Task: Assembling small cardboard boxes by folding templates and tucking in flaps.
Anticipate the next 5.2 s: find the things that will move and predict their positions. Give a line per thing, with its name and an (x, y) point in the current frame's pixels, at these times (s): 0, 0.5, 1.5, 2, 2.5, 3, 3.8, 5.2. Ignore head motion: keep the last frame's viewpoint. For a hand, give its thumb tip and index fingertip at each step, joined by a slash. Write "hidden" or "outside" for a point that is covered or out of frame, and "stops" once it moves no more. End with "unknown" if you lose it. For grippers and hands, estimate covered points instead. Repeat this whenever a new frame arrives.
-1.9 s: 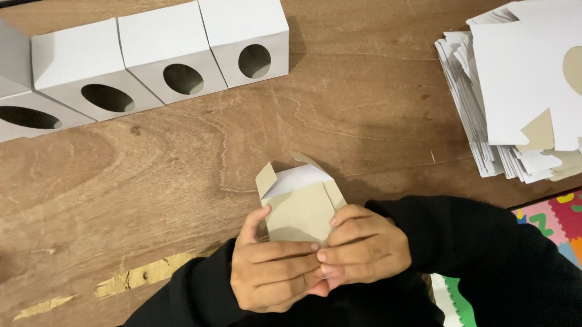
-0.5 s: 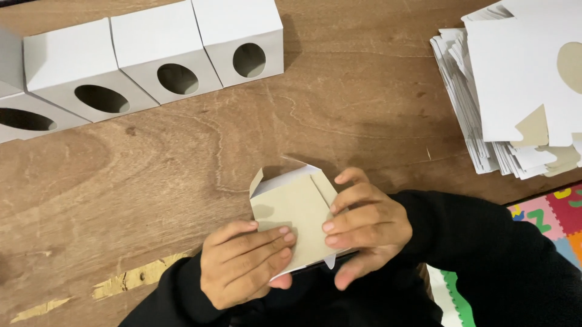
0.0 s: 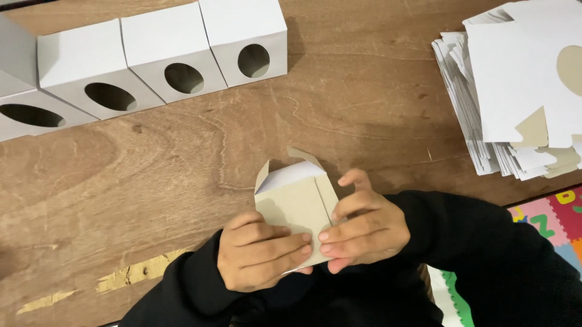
white and tan cardboard box template: (297, 216) (297, 215) (295, 217) (297, 216) (292, 217) (292, 211) (296, 211) (282, 153)
left hand: (311, 259)/(309, 249) (301, 262)/(299, 251) (313, 267)/(308, 259) (289, 263)/(312, 261) (290, 262)/(308, 272) (284, 273)/(306, 273) (298, 263)/(295, 251) (225, 71)/(245, 43)
right hand: (327, 267)/(324, 250) (339, 235)/(336, 241) (330, 269)/(324, 251) (320, 260)/(331, 250) (326, 259)/(324, 255) (327, 255)/(331, 254) (331, 261)/(328, 244) (352, 172)/(355, 158)

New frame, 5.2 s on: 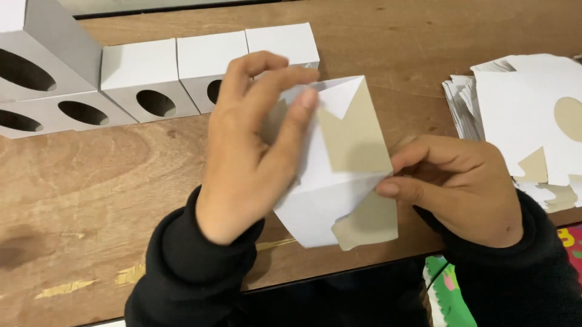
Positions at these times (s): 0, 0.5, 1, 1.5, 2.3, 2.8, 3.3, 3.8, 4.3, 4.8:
white and tan cardboard box template: (329, 165) (323, 159) (342, 194) (370, 219) (385, 208) (342, 142) (354, 174) (384, 139) (363, 121) (368, 155)
left hand: (308, 98)/(316, 78) (341, 206)/(342, 151) (335, 212)/(352, 200) (383, 232)/(366, 165) (349, 168)/(325, 196) (271, 98)/(264, 149) (282, 87)/(265, 141) (371, 234)/(338, 120) (345, 183)/(334, 132) (348, 179)/(346, 155)
right hand: (382, 189)/(384, 177) (365, 205)/(381, 192) (379, 220)/(379, 177) (423, 214)/(414, 214) (448, 156)/(439, 175) (401, 165)/(382, 123) (411, 228)/(390, 128) (429, 196)/(427, 105) (400, 185)/(403, 121) (416, 175)/(402, 146)

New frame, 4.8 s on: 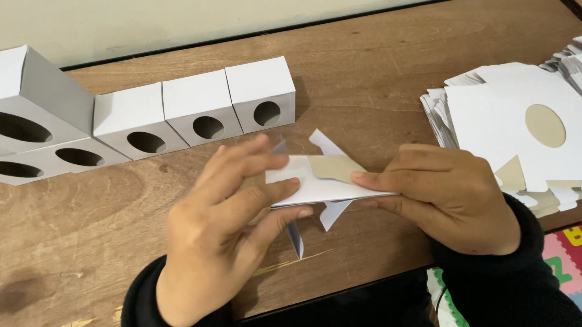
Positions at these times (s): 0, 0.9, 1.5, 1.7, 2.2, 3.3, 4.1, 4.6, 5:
white and tan cardboard box template: (323, 184) (331, 232) (349, 265) (346, 252) (366, 288) (353, 268) (342, 225) (350, 271) (363, 287)
left hand: (303, 210)/(298, 189) (328, 230)/(330, 226) (348, 271)/(356, 263) (335, 252)/(347, 244) (348, 297)/(354, 286) (355, 265)/(353, 253) (342, 225)/(334, 211) (345, 264)/(357, 253) (358, 283)/(346, 256)
right hand: (373, 199)/(356, 173) (372, 222)/(354, 211) (388, 259)/(376, 252) (378, 238)/(367, 231) (394, 272)/(378, 271) (398, 293)/(369, 249) (361, 225)/(352, 201) (380, 253)/(359, 246) (386, 274)/(358, 256)

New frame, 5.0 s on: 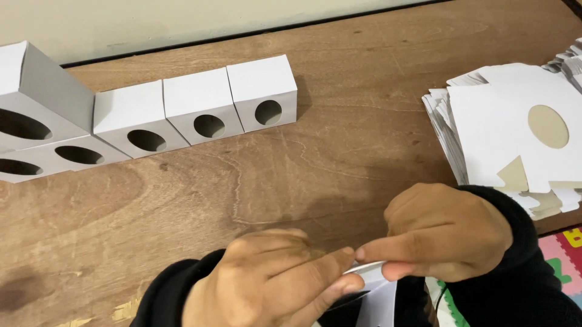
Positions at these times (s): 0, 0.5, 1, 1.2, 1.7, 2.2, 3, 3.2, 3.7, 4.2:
white and tan cardboard box template: (366, 286) (347, 254) (298, 209) (304, 209) (351, 154) (347, 172) (333, 199) (337, 213) (344, 232) (339, 232)
left hand: (361, 282)/(349, 254) (309, 221)/(286, 243) (190, 164)/(192, 239) (201, 155)/(203, 227) (322, 265)/(284, 155) (347, 241)/(317, 165) (317, 217)/(323, 214) (357, 250)/(331, 200) (347, 233)/(344, 214) (313, 216)/(295, 231)
right hand: (389, 273)/(361, 255) (385, 215)/(358, 200) (389, 202)/(370, 150) (372, 227)/(360, 150) (387, 200)/(399, 126) (397, 232)/(398, 172) (382, 208)/(376, 190) (378, 224)/(366, 205) (368, 225)/(354, 204) (374, 218)/(373, 201)

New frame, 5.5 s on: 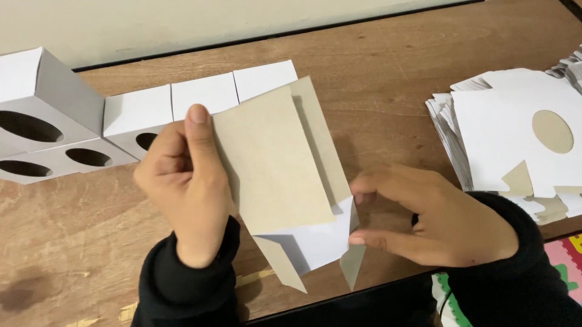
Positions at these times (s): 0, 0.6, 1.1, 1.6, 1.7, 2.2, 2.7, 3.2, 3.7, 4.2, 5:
white and tan cardboard box template: (286, 177) (333, 162) (341, 165) (329, 163) (328, 166) (328, 190) (353, 225) (350, 225) (340, 226) (340, 239) (300, 169)
left hand: (196, 114)/(204, 168) (318, 306)/(318, 169) (347, 273)/(331, 153) (351, 230)/(349, 189) (350, 224)/(347, 189) (347, 239)/(346, 202) (337, 230)/(344, 208) (326, 224)/(341, 202) (312, 207)/(276, 247) (309, 204)/(310, 224) (203, 142)/(219, 152)
right hand: (355, 240)/(350, 208) (396, 212)/(398, 194) (395, 225)/(413, 145) (387, 216)/(379, 200) (379, 205)/(379, 195) (393, 223)/(384, 213) (375, 220)/(371, 202) (355, 210)/(353, 206) (374, 190)/(369, 194) (387, 184)/(386, 205) (369, 192)/(375, 179)

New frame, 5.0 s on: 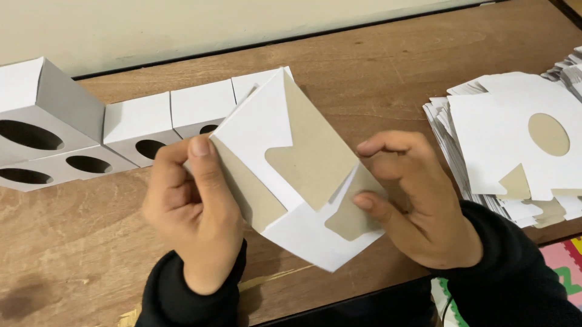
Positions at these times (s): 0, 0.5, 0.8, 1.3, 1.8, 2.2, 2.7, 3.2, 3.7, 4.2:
white and tan cardboard box template: (296, 173) (326, 190) (350, 218) (372, 151) (355, 170) (349, 180) (343, 219) (294, 177) (343, 137) (323, 134)
left hand: (199, 147)/(215, 157) (282, 180)/(312, 154) (323, 189)/(324, 185) (304, 194)/(307, 133) (310, 173)/(314, 160) (301, 164)/(307, 155) (323, 183)/(324, 191) (230, 144)/(246, 159) (285, 156)/(290, 173) (268, 146)/(274, 172)
right hand: (364, 195)/(369, 181) (372, 234)/(372, 198) (390, 217)/(403, 141) (420, 103)/(416, 128) (427, 123)/(393, 149) (414, 135)/(392, 165) (374, 164)/(403, 201) (338, 165)/(358, 185) (389, 131)/(385, 157) (401, 153)/(427, 108)

